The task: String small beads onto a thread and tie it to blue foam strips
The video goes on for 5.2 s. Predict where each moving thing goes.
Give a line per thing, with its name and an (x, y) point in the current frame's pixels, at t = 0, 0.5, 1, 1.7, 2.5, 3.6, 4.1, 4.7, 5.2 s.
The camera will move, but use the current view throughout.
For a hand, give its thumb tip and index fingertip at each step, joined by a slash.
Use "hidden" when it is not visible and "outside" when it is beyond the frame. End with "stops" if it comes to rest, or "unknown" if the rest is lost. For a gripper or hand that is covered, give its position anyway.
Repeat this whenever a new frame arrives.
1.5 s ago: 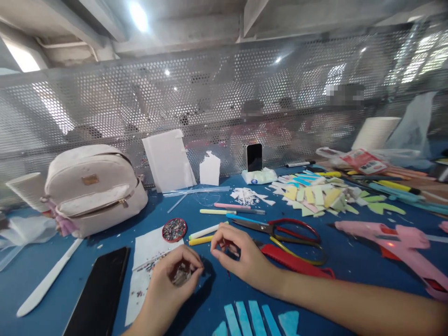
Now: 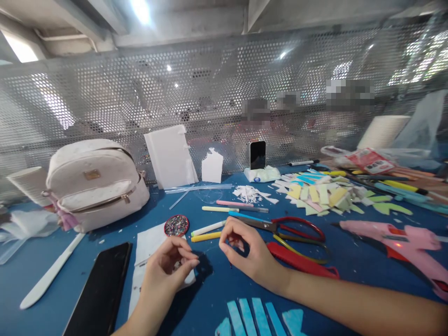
thin thread with small beads: (220, 246) (217, 247) (212, 258) (209, 275) (211, 272) (211, 271) (210, 270) (210, 274) (211, 264)
left hand: (197, 256)/(188, 251) (194, 255)/(192, 257) (200, 262)/(202, 266) (209, 265)/(202, 284) (208, 274)/(205, 295) (208, 272)/(205, 293) (207, 273)/(204, 293) (204, 265)/(200, 287) (186, 240)/(189, 240)
right hand: (223, 241)/(227, 249) (221, 244)/(224, 250) (217, 256)/(218, 260) (210, 274)/(214, 273) (211, 262)/(212, 265) (209, 264)/(212, 265) (211, 260)/(210, 264) (208, 274)/(210, 272) (211, 262)/(213, 266)

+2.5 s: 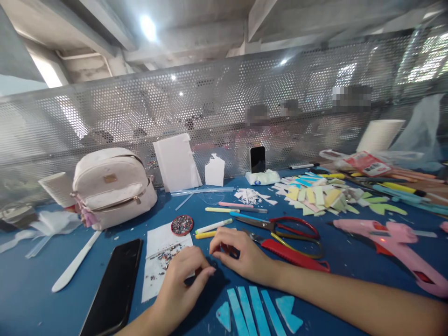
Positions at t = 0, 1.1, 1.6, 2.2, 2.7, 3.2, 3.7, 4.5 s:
left hand: (210, 264)/(208, 281) (210, 262)/(207, 280) (209, 263)/(207, 280) (207, 256)/(203, 276) (191, 235)/(194, 236) (179, 219)/(177, 220) (180, 223)/(175, 224) (177, 223)/(176, 217)
right hand: (212, 253)/(213, 256) (211, 255)/(214, 257) (213, 253)/(212, 256) (210, 263)/(212, 262) (213, 254)/(214, 257) stops

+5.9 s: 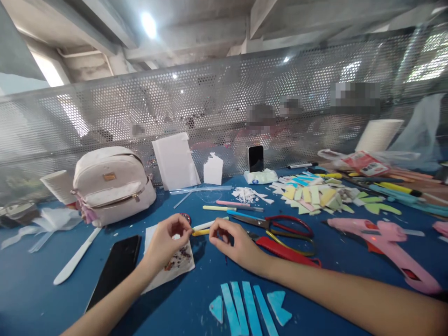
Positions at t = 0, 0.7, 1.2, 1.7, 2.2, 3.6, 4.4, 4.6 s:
thin thread with small beads: (210, 240) (207, 252) (207, 253) (207, 253) (206, 255) (204, 263) (212, 259) (215, 255)
left hand: (191, 229)/(188, 231) (194, 257)/(193, 246) (195, 257)/(194, 248) (195, 258)/(195, 250) (194, 257)/(198, 251) (201, 259)/(199, 258) (201, 274)/(213, 283) (194, 264)/(199, 271)
right hand: (211, 239)/(212, 241) (212, 249)/(214, 252) (211, 251)/(213, 253) (211, 251)/(214, 253) (210, 253)/(212, 255) (206, 262)/(205, 260) (213, 246)/(210, 247) (209, 247)/(209, 249)

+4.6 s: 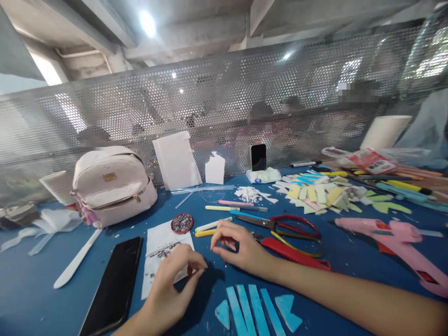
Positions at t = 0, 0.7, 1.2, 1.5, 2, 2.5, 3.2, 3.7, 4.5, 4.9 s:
left hand: (198, 267)/(204, 274) (197, 264)/(201, 271) (189, 252)/(194, 257) (182, 245)/(193, 240) (154, 245)/(157, 249) (155, 246)/(156, 251) (152, 280)/(154, 285) (189, 249)/(184, 253) (194, 262)/(190, 257) (193, 260)/(189, 253)
right hand: (213, 249)/(213, 251) (216, 242)/(215, 244) (212, 244)/(215, 247) (212, 239)/(216, 243) (212, 238)/(215, 243) (212, 239)/(216, 244) (212, 240)/(216, 245) (216, 236)/(220, 241) (215, 244)/(218, 250) (215, 244)/(219, 249)

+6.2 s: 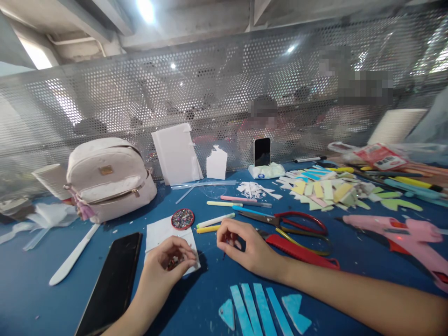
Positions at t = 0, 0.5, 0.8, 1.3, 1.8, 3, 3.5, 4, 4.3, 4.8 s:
thin thread with small beads: (224, 252) (223, 252) (218, 255) (212, 262) (213, 260) (213, 256) (214, 254) (217, 257) (216, 262) (217, 262)
left hand: (195, 257)/(191, 253) (195, 257)/(191, 253) (194, 260)/(196, 259) (206, 263)/(205, 263) (213, 249)/(205, 238) (185, 224)/(189, 224) (180, 216)/(179, 219) (193, 245)/(192, 238) (194, 254)/(192, 247) (193, 255)/(189, 245)
right hand: (219, 243)/(222, 247) (219, 243)/(223, 248) (219, 249)/(221, 252) (216, 259)/(215, 261) (214, 263)/(216, 255) (217, 246)/(219, 250) (218, 244)/(219, 248) (221, 246)/(223, 249) (224, 256)/(225, 258) (225, 253)/(227, 256)

